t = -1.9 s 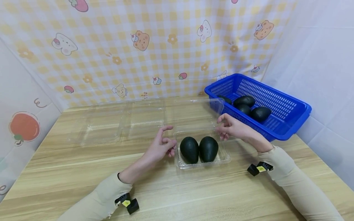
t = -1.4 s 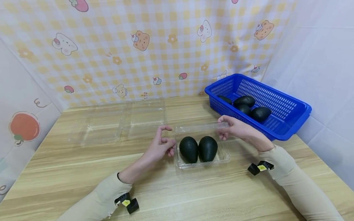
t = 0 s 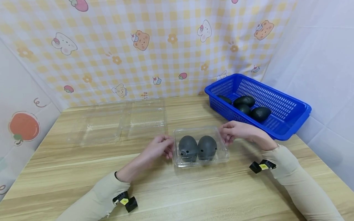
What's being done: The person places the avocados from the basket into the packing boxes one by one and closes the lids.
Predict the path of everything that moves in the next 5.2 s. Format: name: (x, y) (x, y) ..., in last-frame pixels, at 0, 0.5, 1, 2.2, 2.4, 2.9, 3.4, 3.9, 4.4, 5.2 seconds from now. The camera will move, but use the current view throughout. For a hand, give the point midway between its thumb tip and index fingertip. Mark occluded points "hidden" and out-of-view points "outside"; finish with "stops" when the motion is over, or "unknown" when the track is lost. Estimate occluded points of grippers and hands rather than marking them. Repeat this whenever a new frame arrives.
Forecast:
clear plastic clamshell box: (200, 147) (198, 142) (194, 134) (192, 132) (192, 131) (191, 129) (191, 129) (191, 129) (192, 125) (193, 118)
left hand: (172, 142) (171, 140) (168, 137) (170, 141) (170, 144) (171, 144) (171, 145) (171, 144) (173, 139) (177, 129)
right hand: (218, 134) (216, 131) (214, 127) (215, 140) (215, 142) (214, 141) (214, 141) (213, 140) (213, 135) (212, 125)

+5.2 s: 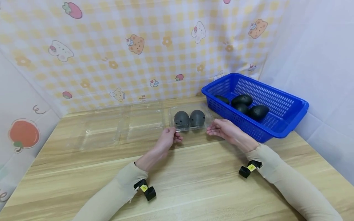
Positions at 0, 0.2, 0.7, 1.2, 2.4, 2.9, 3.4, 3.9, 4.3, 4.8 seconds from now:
clear plastic clamshell box: (190, 118) (190, 117) (189, 113) (188, 109) (185, 102) stops
left hand: (174, 131) (175, 129) (175, 123) (175, 119) (172, 109) (174, 109) (182, 114) (185, 116) (186, 116) (182, 114)
right hand: (209, 126) (208, 124) (207, 117) (205, 113) (202, 104) (201, 103) (197, 107) (191, 110) (188, 111) (181, 112)

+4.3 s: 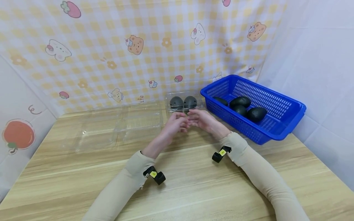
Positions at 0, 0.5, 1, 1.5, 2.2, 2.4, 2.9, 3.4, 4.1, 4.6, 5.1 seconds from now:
clear plastic clamshell box: (142, 123) (142, 123) (142, 123) (142, 123) (142, 123) (142, 123) (142, 124) (144, 127) (148, 130) (150, 131) (152, 134)
left hand: (185, 117) (182, 116) (168, 114) (149, 113) (118, 114) (112, 116) (114, 124) (117, 129) (121, 134) (125, 136) (126, 139)
right hand: (187, 112) (180, 113) (176, 114) (169, 114) (160, 117) (158, 120) (159, 123) (161, 127) (166, 129) (169, 131) (172, 134)

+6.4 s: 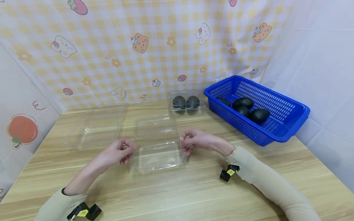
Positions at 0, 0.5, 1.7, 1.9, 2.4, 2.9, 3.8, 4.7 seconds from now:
clear plastic clamshell box: (158, 144) (163, 145) (174, 144) stops
left hand: (132, 149) (137, 152) (149, 149) unknown
right hand: (180, 145) (185, 148) (196, 146) (197, 145) (204, 132) (219, 116) (243, 104) (254, 107)

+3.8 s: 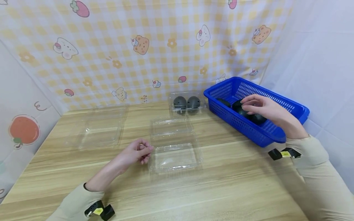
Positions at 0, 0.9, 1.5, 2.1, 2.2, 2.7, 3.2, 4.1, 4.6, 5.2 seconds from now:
dark green avocado: (258, 117) (258, 117) (259, 117) (259, 118) (259, 118) (258, 116) (257, 109) (240, 102) (224, 107) (203, 121)
right hand: (242, 105) (254, 107) (258, 114) (255, 120) (255, 120) (255, 118) (251, 108) (235, 103) (219, 108) (198, 123)

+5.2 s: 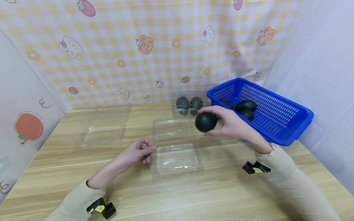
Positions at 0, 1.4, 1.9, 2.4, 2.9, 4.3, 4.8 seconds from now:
dark green avocado: (206, 122) (174, 152) (168, 156) (164, 155) (164, 153) stops
right hand: (201, 124) (168, 156) (163, 158) (162, 154) (165, 150) (178, 137) (192, 124)

